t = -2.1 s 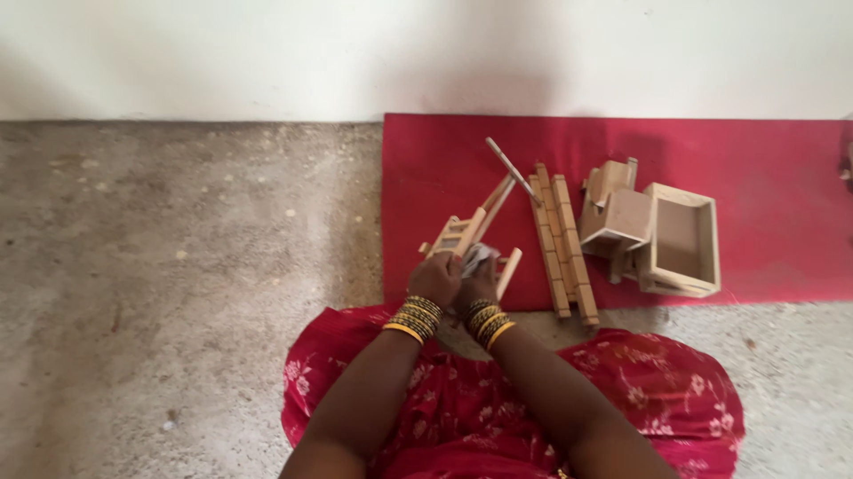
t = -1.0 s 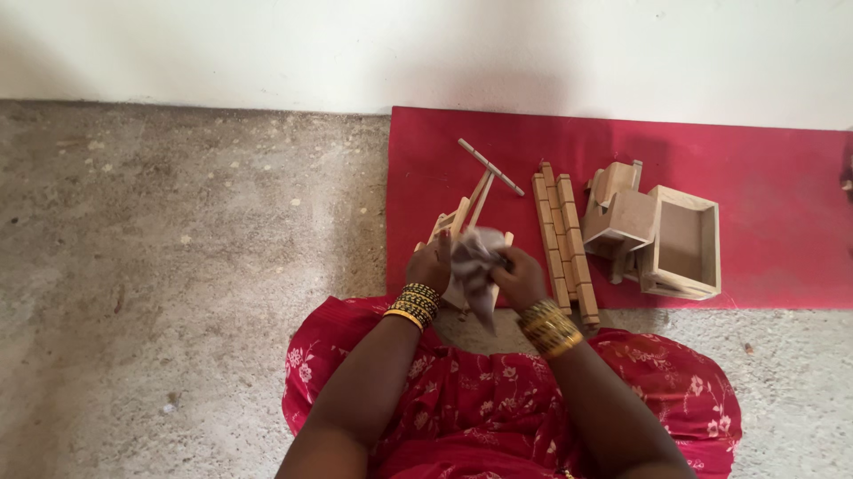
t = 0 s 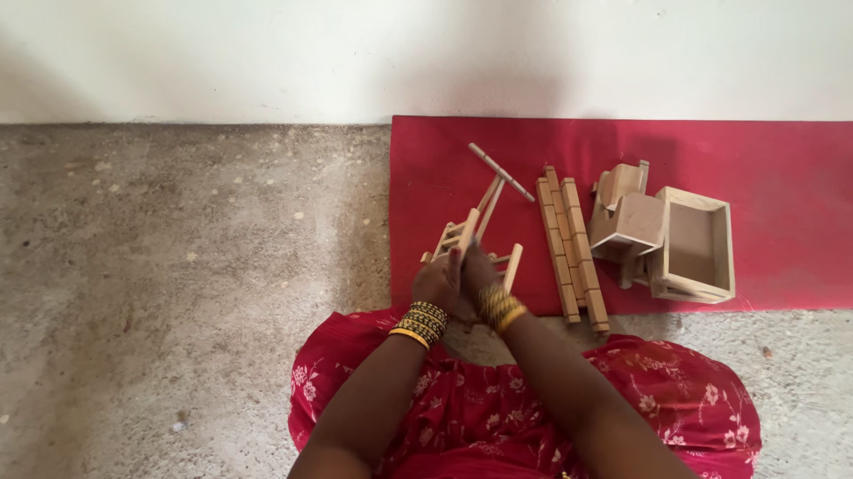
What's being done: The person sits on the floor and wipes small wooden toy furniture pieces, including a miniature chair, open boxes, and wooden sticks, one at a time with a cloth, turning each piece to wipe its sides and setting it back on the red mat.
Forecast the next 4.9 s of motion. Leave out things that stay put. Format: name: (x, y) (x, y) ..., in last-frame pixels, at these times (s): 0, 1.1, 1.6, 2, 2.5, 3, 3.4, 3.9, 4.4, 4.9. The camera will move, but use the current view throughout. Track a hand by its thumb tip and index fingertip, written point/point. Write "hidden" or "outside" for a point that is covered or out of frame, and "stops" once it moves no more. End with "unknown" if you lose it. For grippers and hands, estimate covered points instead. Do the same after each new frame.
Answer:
miniature wooden cart with railings: (472, 255) (448, 257) (426, 219) (294, 226) (223, 242) (220, 251) stops
grey wiping cloth: (475, 247) (545, 293) (537, 290) (541, 293) (537, 300) (585, 275) (584, 261) (553, 238) (459, 245) (501, 317)
notched wooden stick: (584, 251) (584, 251) (584, 251) (584, 251) (584, 251) (576, 232) (569, 228) (427, 272) (461, 260) (448, 254)
left hand: (454, 250)/(456, 263) (485, 282)/(459, 261) (417, 229)/(425, 235) (328, 225)/(315, 233) (259, 247)/(250, 254) (313, 225)/(296, 218) (430, 227)/(426, 223) (382, 211)/(386, 213) (406, 220)/(410, 204) (390, 229)/(395, 215)
right hand: (445, 264)/(458, 246) (557, 299)/(553, 283) (545, 298)/(544, 282) (551, 302)/(551, 286) (537, 308)/(548, 296) (571, 275)/(602, 262) (574, 273)/(592, 267) (549, 243)/(545, 234) (416, 260)/(421, 221) (500, 256)/(499, 253)

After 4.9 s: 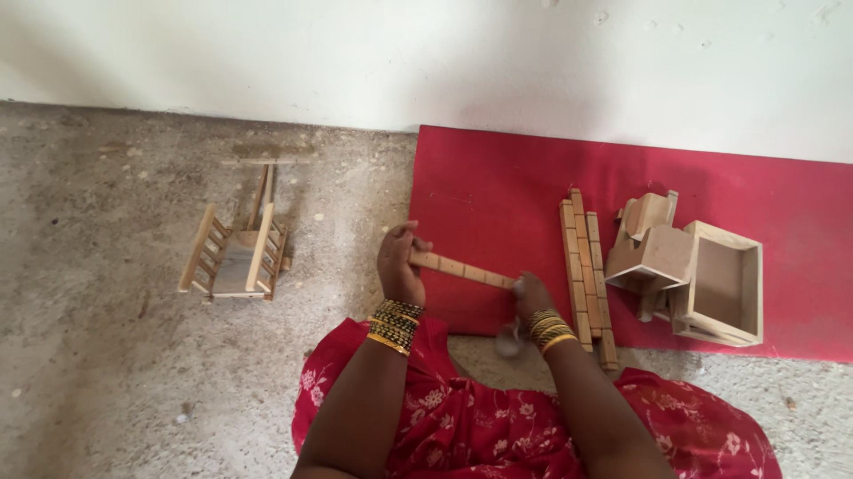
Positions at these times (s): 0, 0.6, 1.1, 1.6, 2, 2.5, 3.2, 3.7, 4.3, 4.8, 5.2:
miniature wooden cart with railings: (240, 246) (240, 246) (240, 246) (240, 246) (238, 247) (262, 247) stops
grey wiping cloth: (510, 335) (479, 288) (474, 310) (494, 326) (498, 329) (498, 326) (573, 297) (562, 302) (535, 296) (468, 279) (473, 290)
notched wooden stick: (467, 271) (456, 273) (404, 221) (337, 233) (320, 247) stops
notched wooden stick: (576, 275) (576, 275) (576, 275) (576, 275) (576, 275) (576, 275) (576, 275) (572, 269) (493, 245) (460, 265) (456, 265)
left hand: (407, 237)/(413, 224) (400, 238)/(399, 219) (434, 230)/(437, 242) (346, 253)/(322, 232) (276, 256)/(259, 256) (290, 258)/(284, 250) (410, 214)/(384, 194) (333, 186)/(283, 165) (408, 210)/(382, 203) (408, 226)/(435, 226) (395, 231)/(417, 225)
right hand: (515, 274)/(514, 270) (463, 290)/(471, 287) (454, 328)/(460, 315) (496, 335)/(495, 300) (497, 339)/(499, 304) (494, 338)/(498, 301) (565, 306)/(585, 297) (554, 315)/(579, 299) (523, 304)/(529, 289) (451, 285)/(457, 256) (459, 288)/(464, 280)

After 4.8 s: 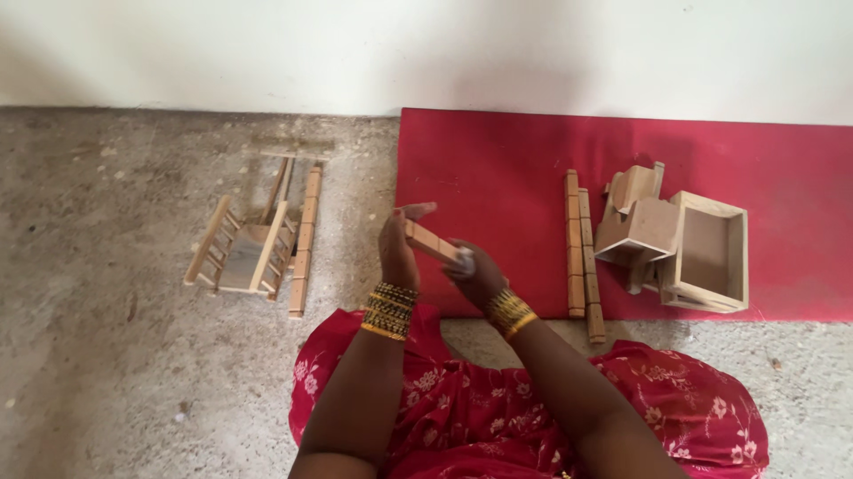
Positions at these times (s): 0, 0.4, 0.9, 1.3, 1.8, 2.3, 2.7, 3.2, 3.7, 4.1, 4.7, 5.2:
grey wiping cloth: (460, 262) (465, 273) (450, 271) (457, 272) (481, 287) (541, 283) (568, 284) (529, 285) (521, 266) (518, 245) (492, 267) (458, 255)
notched wooden stick: (446, 250) (443, 251) (433, 256) (438, 261) (442, 244) (336, 208) (330, 235) (328, 254) stops
notched wooden stick: (574, 243) (574, 243) (574, 243) (574, 243) (574, 243) (574, 243) (573, 235) (467, 233) (458, 250) (456, 252) (455, 257) (451, 257)
left hand: (395, 213)/(423, 211) (382, 218)/(405, 211) (422, 244)/(437, 222) (406, 216)/(419, 201) (421, 213)/(425, 200) (353, 222)/(334, 229) (332, 252)/(306, 248) (389, 181)/(402, 194) (393, 199)/(401, 210) (400, 207)/(417, 217) (398, 220)/(408, 195) (426, 231)/(441, 198)
right hand: (442, 269)/(448, 240) (451, 272)/(455, 264) (431, 284)/(435, 276) (442, 275)/(451, 269) (465, 284)/(471, 281) (542, 298)/(531, 282) (558, 276)/(577, 290) (512, 310)/(510, 293) (504, 264)/(513, 254) (492, 232)/(510, 223) (490, 268)/(481, 260) (467, 246)/(455, 265)

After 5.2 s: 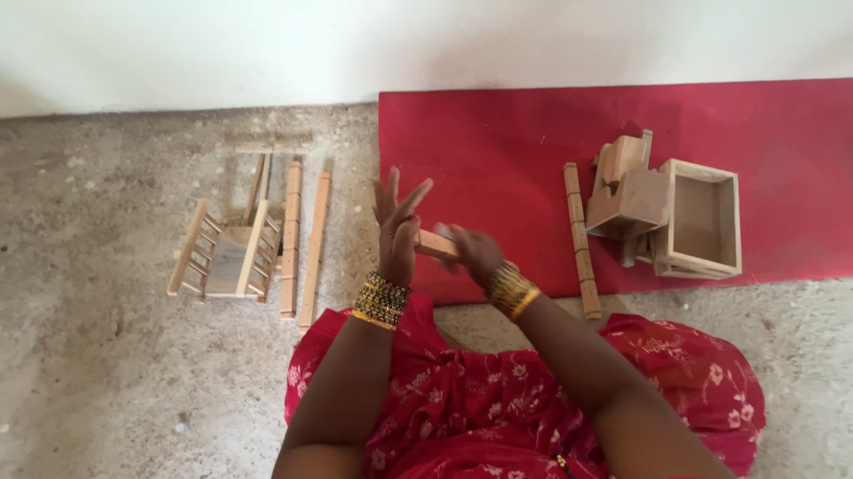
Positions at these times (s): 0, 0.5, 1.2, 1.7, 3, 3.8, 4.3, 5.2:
grey wiping cloth: (449, 239) (439, 226) (467, 244) hidden (507, 261) (491, 269) (477, 279) (613, 223)
notched wooden stick: (440, 246) (499, 266) (459, 260) (426, 184) (301, 261) stops
notched wooden stick: (581, 241) (581, 241) (581, 241) (581, 241) (431, 249) (444, 243) (337, 177) (371, 204)
left hand: (414, 219)/(427, 184) (434, 226)/(447, 186) (437, 234)/(462, 211) (455, 209)/(455, 214) (347, 174)/(367, 176) (410, 186)/(400, 172) (366, 178)/(362, 183) (372, 197)/(348, 181)
right hand: (458, 230)/(447, 250) (455, 228)/(442, 241) (453, 246)/(461, 232) (468, 231)/(451, 252) (500, 261)/(501, 249) (468, 277)/(480, 267) (473, 289)/(476, 274) (654, 192)/(633, 196)

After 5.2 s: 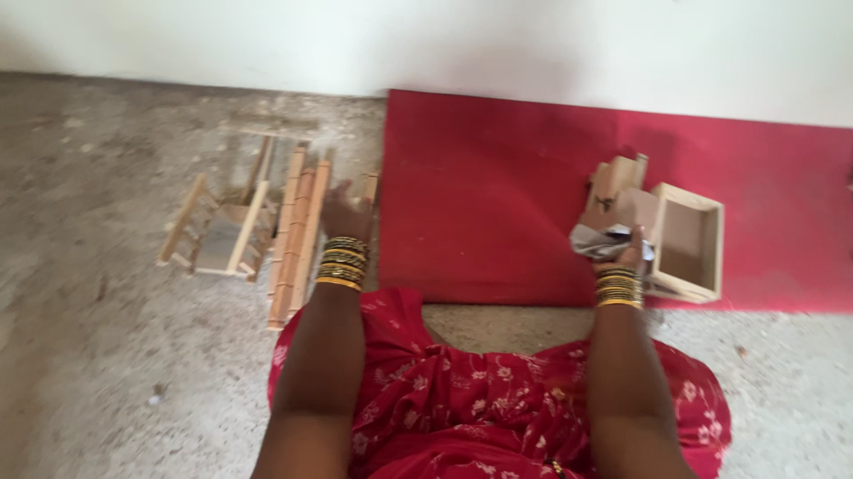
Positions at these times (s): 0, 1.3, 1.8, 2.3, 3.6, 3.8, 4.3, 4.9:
grey wiping cloth: (602, 241) (505, 242) (499, 263) (568, 272) (558, 276) (551, 254) (520, 267) (501, 267)
notched wooden stick: (369, 197) (333, 244) stops
wooden toy truck cab: (620, 206) (505, 237) (507, 239) (482, 254) (493, 262) (483, 256) (486, 256) (313, 188)
left hand: (370, 191)/(348, 173) (453, 237)/(471, 255) (464, 248)/(489, 250) (434, 235)/(454, 244) (472, 257)/(466, 257) (455, 245)/(457, 244) (452, 240)/(460, 247) (274, 180)/(290, 199)
right hand: (644, 215)/(623, 217) (482, 255)/(486, 244) (497, 290)/(490, 266) (584, 264)/(584, 257) (568, 242)/(573, 250) (560, 232)/(559, 244) (510, 258)/(520, 243) (489, 288)/(495, 258)

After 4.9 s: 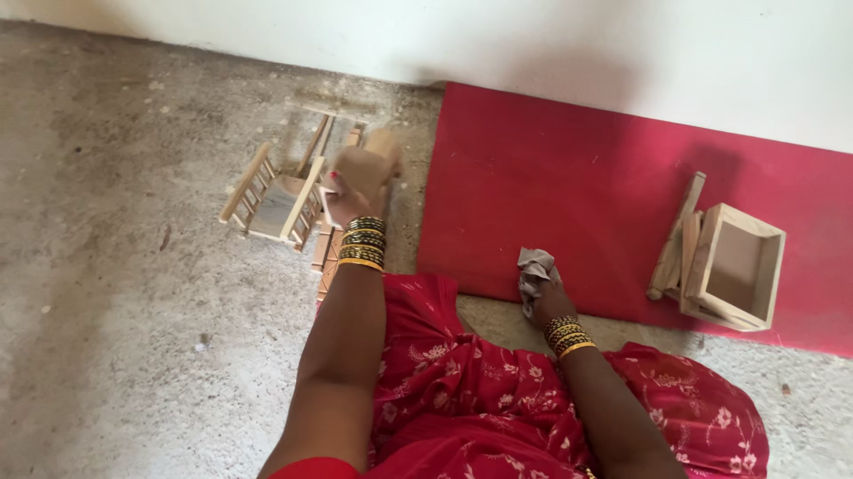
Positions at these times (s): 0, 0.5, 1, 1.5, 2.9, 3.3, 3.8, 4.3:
grey wiping cloth: (534, 271) (617, 271) (704, 276) (577, 253) (597, 279) (498, 250) (526, 239) (584, 185)
wooden toy truck cab: (363, 170) (343, 175) (351, 178) stops
open wooden box: (737, 265) (737, 265) (706, 250) (535, 273) (532, 276) (521, 242) (531, 235) (525, 224)
left hand: (327, 158)/(338, 179) (290, 181)/(317, 203) (390, 186)/(352, 183) (484, 214)/(473, 251) (488, 226)/(477, 264) (449, 218)/(485, 225) (462, 221)/(496, 225) (458, 222)/(486, 218)
right hand: (520, 290)/(530, 261) (616, 257)/(602, 262) (659, 273)/(684, 276) (607, 251)/(587, 266) (597, 277)/(599, 255) (495, 281)/(494, 259) (517, 279)/(508, 260) (619, 205)/(642, 184)

